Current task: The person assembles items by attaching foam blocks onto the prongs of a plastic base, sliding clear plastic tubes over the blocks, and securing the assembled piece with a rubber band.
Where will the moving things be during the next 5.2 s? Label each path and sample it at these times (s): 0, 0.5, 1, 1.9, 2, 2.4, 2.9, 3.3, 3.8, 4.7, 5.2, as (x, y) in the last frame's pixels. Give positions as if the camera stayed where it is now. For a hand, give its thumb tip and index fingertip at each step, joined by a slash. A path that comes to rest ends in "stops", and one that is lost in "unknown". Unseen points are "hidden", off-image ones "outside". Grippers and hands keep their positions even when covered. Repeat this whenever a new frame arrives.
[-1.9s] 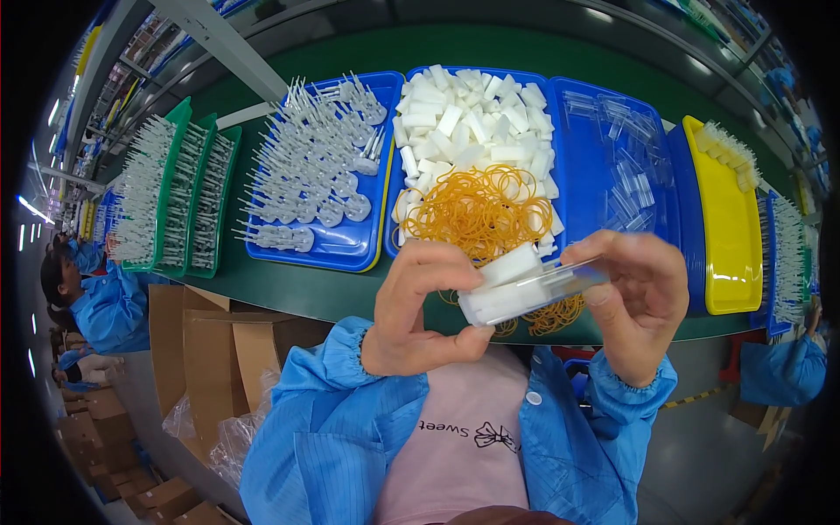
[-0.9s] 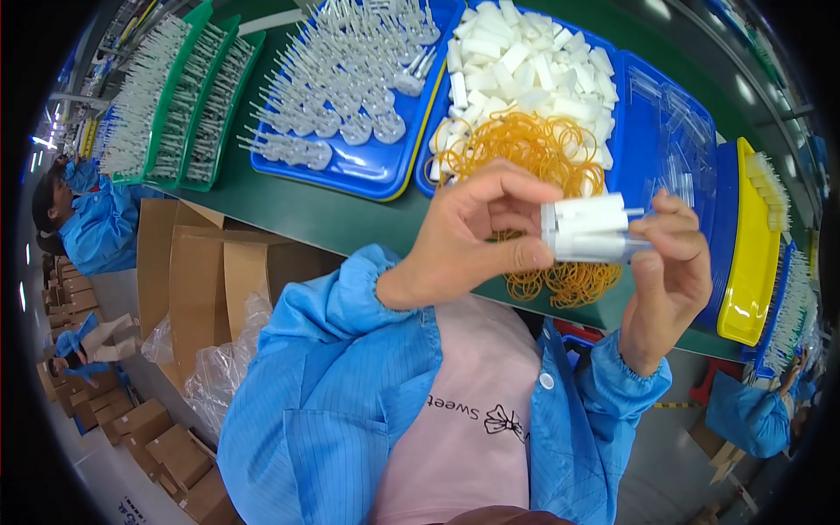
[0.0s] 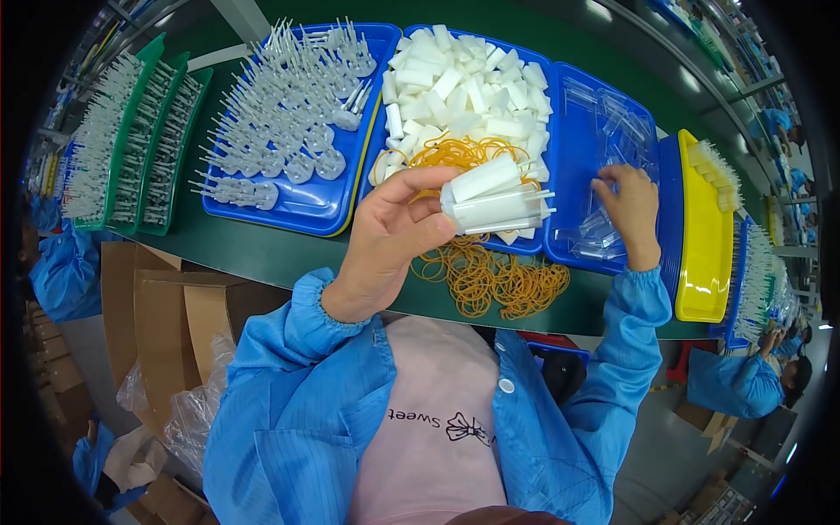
pronged plastic base with white foam blocks: (488, 199) (491, 203) (498, 212) (513, 242) (515, 243) (516, 238) (511, 219) (485, 216) (481, 251) (451, 193) (463, 209)
clear plastic tube: (501, 210) (504, 214) (508, 227) hidden hidden hidden hidden hidden hidden hidden hidden
clear plastic tube: hidden hidden (606, 178) (581, 220) (585, 220) (581, 221) (576, 230) (567, 233) (566, 260) (464, 204) hidden
left hand: (450, 225)/(451, 169) (454, 227)/(457, 174) (462, 245)/(460, 185) (475, 276)/(508, 227) (475, 278)/(513, 232) (471, 274)/(510, 233) (470, 252)/(477, 198) (457, 246)/(451, 183) (449, 283)/(437, 219) (408, 213)/(407, 160) (421, 233)/(421, 178)
right hand: (599, 184)/(604, 178) (569, 198)/(573, 187) (613, 185)/(622, 168) (598, 228)/(605, 189) (599, 227)/(606, 191) (595, 228)/(600, 191) (600, 235)/(598, 216) (572, 236)/(585, 217) (556, 285)/(576, 284) (585, 250)/(594, 208) (579, 184)/(581, 151)

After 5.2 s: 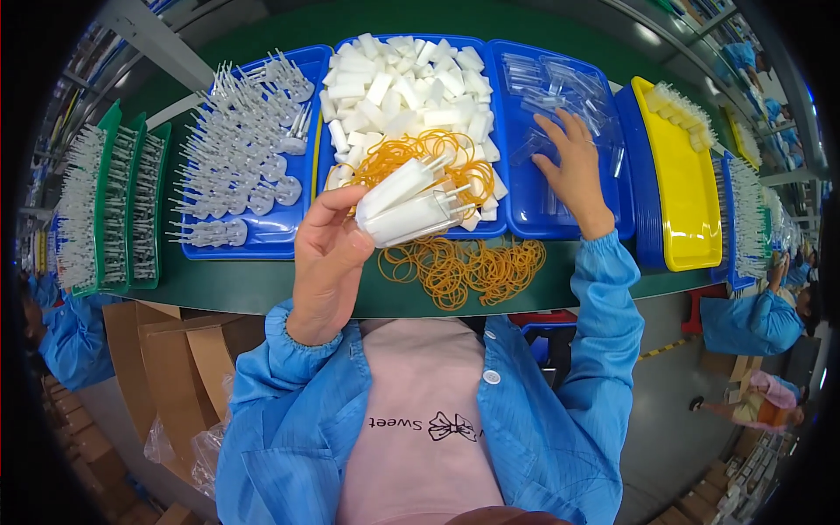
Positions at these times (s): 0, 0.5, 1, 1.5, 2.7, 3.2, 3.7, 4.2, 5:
pronged plastic base with white foam blocks: (404, 206) (420, 210) (451, 228) (462, 234) (480, 234) (482, 211) (457, 218) (447, 211) (441, 211)
clear plastic tube: hidden hidden (542, 200) (528, 213) (547, 216) (550, 207) (525, 212) (501, 199) (508, 194)
left hand: (364, 237)/(360, 185) (390, 245)/(378, 185) (425, 274)/(403, 219) (432, 279)/(443, 226) (445, 277)/(471, 225) (455, 254)/(449, 194) (439, 239)/(447, 200) (434, 234)/(435, 201) (431, 228)/(427, 198)
right hand: (539, 156)/(532, 122) (553, 158)/(550, 143) (545, 190)/(537, 174) (510, 216)/(532, 171) (540, 224)/(557, 183) (567, 204)/(573, 184) (538, 211)/(550, 188) (526, 182)/(525, 176) (526, 183)/(532, 170)

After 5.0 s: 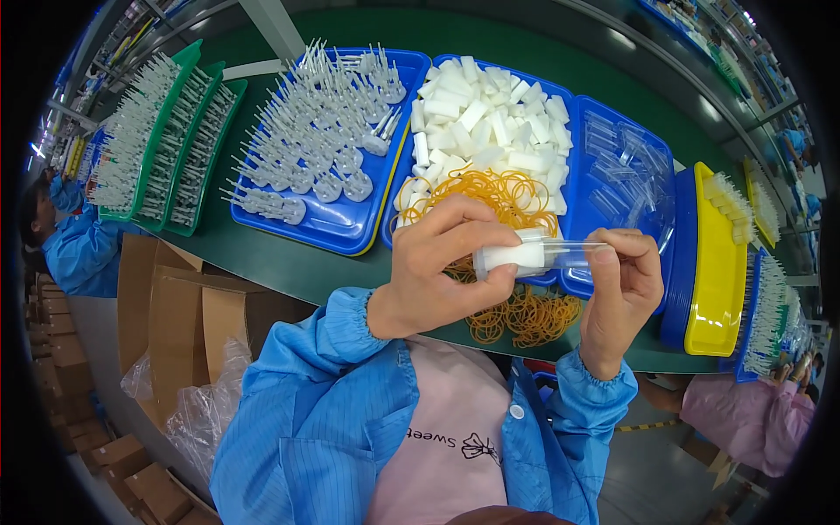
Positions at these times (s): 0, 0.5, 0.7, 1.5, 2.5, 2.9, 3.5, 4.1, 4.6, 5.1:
pronged plastic base with white foam blocks: (514, 255) (511, 254) (512, 256) (517, 264) (519, 259) (528, 253) (521, 262) (511, 277) (524, 252) (542, 246)
clear plastic tube: (575, 255) (600, 262) (589, 255) (582, 256) (574, 248) (582, 249) (575, 258) (563, 266) (577, 247) (566, 256)
right hand: (594, 249)/(601, 238) (625, 259)/(634, 251) (612, 250)/(621, 242) (599, 256)/(608, 238) (600, 244)/(604, 231) (607, 244)/(610, 232) (600, 249)/(600, 239) (575, 267)/(588, 249) (599, 245)/(604, 231) (599, 248)/(605, 235)

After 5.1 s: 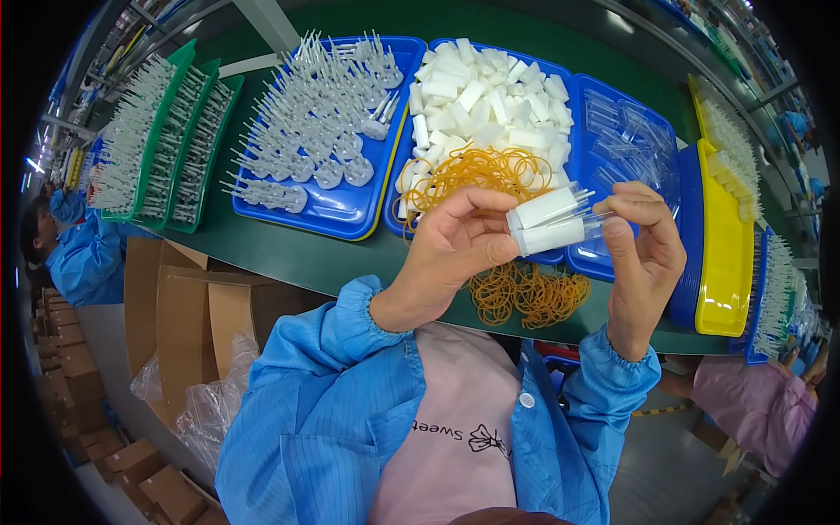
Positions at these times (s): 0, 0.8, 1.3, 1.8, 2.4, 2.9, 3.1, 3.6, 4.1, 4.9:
pronged plastic base with white foam blocks: (547, 222) (550, 259) (527, 273) (471, 250) (472, 241) (498, 249) (511, 254) (517, 248) (515, 264) (509, 298)
clear plastic tube: (572, 231) (558, 261) hidden hidden hidden hidden hidden hidden hidden hidden
orange rubber band: hidden hidden hidden (557, 193) (573, 192) (567, 187) (564, 192) (554, 215) (557, 239) (560, 289)
left hand: (514, 247)/(511, 201) (551, 254)/(569, 234) (543, 249)/(572, 262) (494, 238)/(512, 225) (517, 281)/(512, 199) (532, 291)/(532, 201) (543, 291)/(540, 190) (549, 284)/(541, 191) (531, 314)/(539, 284) (515, 360)/(539, 230)
right hand: (605, 222)/(611, 208) (546, 307)/(584, 219) (525, 303)/(551, 235) (579, 200)/(582, 192) (589, 192)/(590, 190) (587, 189)/(593, 186) (586, 188)/(591, 186) (571, 216)/(576, 212) (513, 347)/(513, 338) (543, 323)/(559, 241)

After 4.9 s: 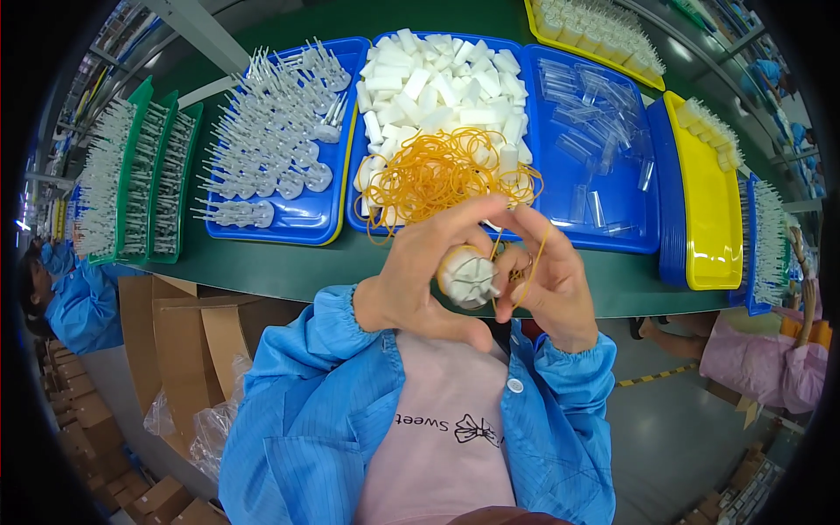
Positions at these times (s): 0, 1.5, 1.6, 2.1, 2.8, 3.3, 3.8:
pronged plastic base with white foam blocks: (467, 277) (502, 263) (509, 262) (512, 265) (508, 258) (517, 251) (517, 240)
orange rubber band: (522, 260) (502, 234) (513, 288) (511, 273) (508, 251) (518, 249) (520, 251)
left hand: (483, 340)/(489, 203) (479, 256)/(490, 187) (481, 251)/(504, 199) (506, 318)/(535, 239) (494, 311)/(484, 184) (501, 293)/(520, 210) (490, 289)/(536, 260)
right hand: (514, 298)/(516, 212) (488, 313)/(531, 210) (487, 305)/(511, 215) (544, 267)/(499, 221) (540, 271)/(496, 208) (522, 272)/(505, 210) (499, 269)/(503, 205)

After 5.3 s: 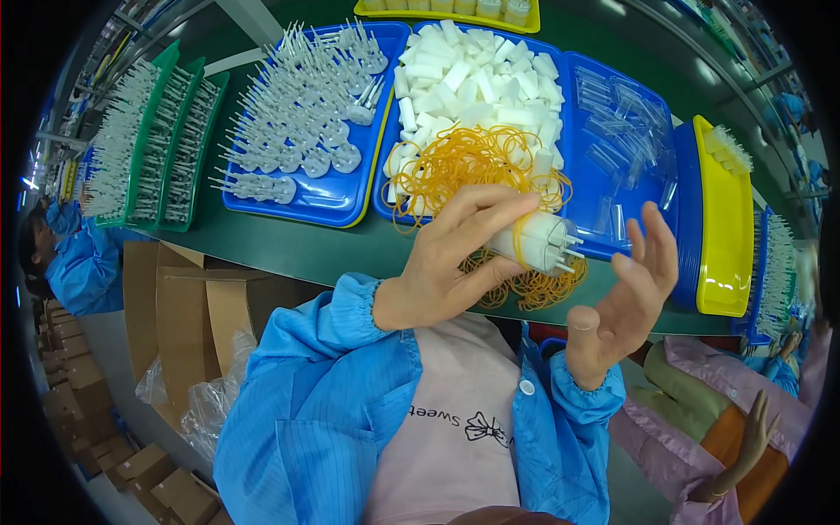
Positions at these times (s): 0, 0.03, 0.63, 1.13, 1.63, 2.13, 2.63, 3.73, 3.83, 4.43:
pronged plastic base with white foam blocks: (532, 240) (532, 244) (531, 258) (527, 255) (533, 281) (531, 290) (529, 262) (566, 241) (564, 240) (580, 235)
orange rubber band: (520, 240) (521, 244) (531, 259) (527, 256) (534, 282) (535, 293) (533, 269) (566, 239) (562, 239) (577, 234)
left hand: (522, 273)/(531, 201) (522, 276)/(531, 204) (515, 289)/(529, 234) (505, 283)/(527, 233) (505, 307)/(543, 254) (496, 314)/(536, 264) (497, 276)/(535, 243) (500, 245)/(504, 186) (500, 245)/(505, 189) (515, 249)/(524, 204)
right hand: (572, 311)/(619, 245) (566, 312)/(614, 250) (558, 313)/(584, 263) (583, 361)/(587, 312) (505, 405)/(572, 371) (507, 384)/(548, 364) (515, 336)/(534, 328) (558, 269)/(603, 222) (554, 268)/(597, 220) (591, 256)/(621, 209)

